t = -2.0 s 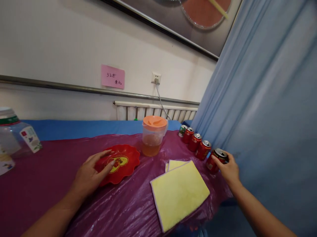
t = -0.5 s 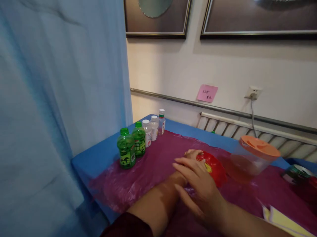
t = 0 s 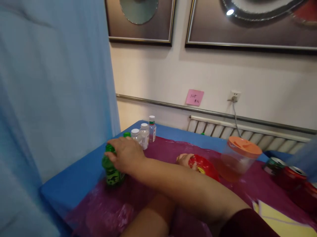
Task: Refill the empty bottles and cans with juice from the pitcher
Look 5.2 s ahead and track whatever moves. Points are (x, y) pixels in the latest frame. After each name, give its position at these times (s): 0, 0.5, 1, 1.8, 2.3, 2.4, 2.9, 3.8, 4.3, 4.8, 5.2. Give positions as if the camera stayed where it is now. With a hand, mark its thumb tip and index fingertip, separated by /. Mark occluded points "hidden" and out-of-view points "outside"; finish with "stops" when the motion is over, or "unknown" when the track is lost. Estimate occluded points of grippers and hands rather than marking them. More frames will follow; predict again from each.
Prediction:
green plastic bottle: (112, 167) (200, 135) (210, 157) (200, 160) (199, 160) (199, 160) (201, 160) (203, 160) stops
clear pitcher with orange lid: (238, 159) (238, 159) (238, 159) (238, 159) (238, 153) (237, 154) (239, 147) (246, 143) (245, 142) stops
left hand: (195, 165)/(195, 156) (200, 163)/(199, 160) (205, 165)/(198, 150) (207, 168)/(201, 154) (205, 169)/(201, 158) (205, 169)/(201, 158) (206, 170)/(201, 158) (208, 171)/(202, 158) stops
right hand: (103, 156)/(109, 146) (214, 130)/(217, 121) (226, 142)/(225, 136) (263, 136)/(264, 126) (257, 140)/(246, 144) (256, 140)/(247, 145) (256, 129)/(264, 141) (248, 118)/(268, 127) unknown

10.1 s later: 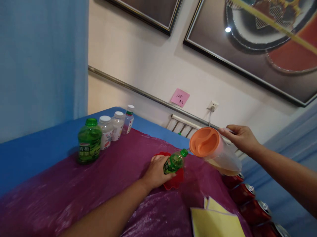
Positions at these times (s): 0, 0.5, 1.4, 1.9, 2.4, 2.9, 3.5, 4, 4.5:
green plastic bottle: (174, 163) (175, 163) (174, 163) (174, 163) (172, 161) (173, 161) (183, 170) (222, 176) (256, 172)
clear pitcher with orange lid: (214, 151) (215, 151) (214, 151) (209, 154) (201, 160) (203, 161) (207, 162) stops
left hand: (174, 177)/(173, 162) (174, 177)/(173, 162) (174, 177)/(173, 162) (173, 176)/(173, 162) (173, 170)/(170, 158) (173, 171)/(171, 155) (183, 183)/(181, 162) (177, 169)/(175, 153) (175, 166)/(175, 156)
right hand: (218, 129)/(233, 138) (218, 130)/(233, 138) (217, 130)/(233, 139) (221, 134)/(229, 146) (223, 153)/(221, 164) unknown

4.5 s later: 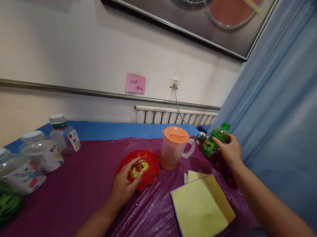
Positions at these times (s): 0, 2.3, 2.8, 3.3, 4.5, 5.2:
green plastic bottle: (215, 141) (190, 138) stops
green plastic bottle: (8, 205) (8, 205) outside (60, 158) (142, 161) (144, 162)

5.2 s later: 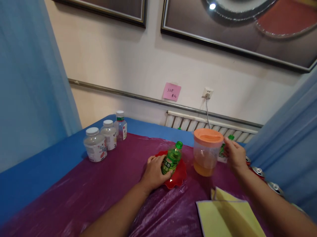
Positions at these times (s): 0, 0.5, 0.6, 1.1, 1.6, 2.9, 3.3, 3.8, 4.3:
clear pitcher with orange lid: (207, 151) (213, 145) (212, 144) (206, 144) stops
right hand: (224, 138)/(228, 148) (223, 120)/(234, 131) (221, 118)/(234, 129) (211, 119)/(226, 127) (208, 120)/(222, 127) (208, 120)/(224, 125) (209, 119)/(226, 125) stops

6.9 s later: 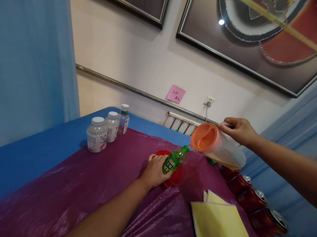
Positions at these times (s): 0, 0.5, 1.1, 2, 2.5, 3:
clear pitcher with orange lid: (217, 145) (217, 146) (216, 146) (212, 149) (205, 149) hidden
right hand: (215, 125)/(229, 132) (215, 126)/(229, 132) (215, 126)/(229, 133) (214, 129)/(227, 137) (220, 133)/(223, 143) unknown

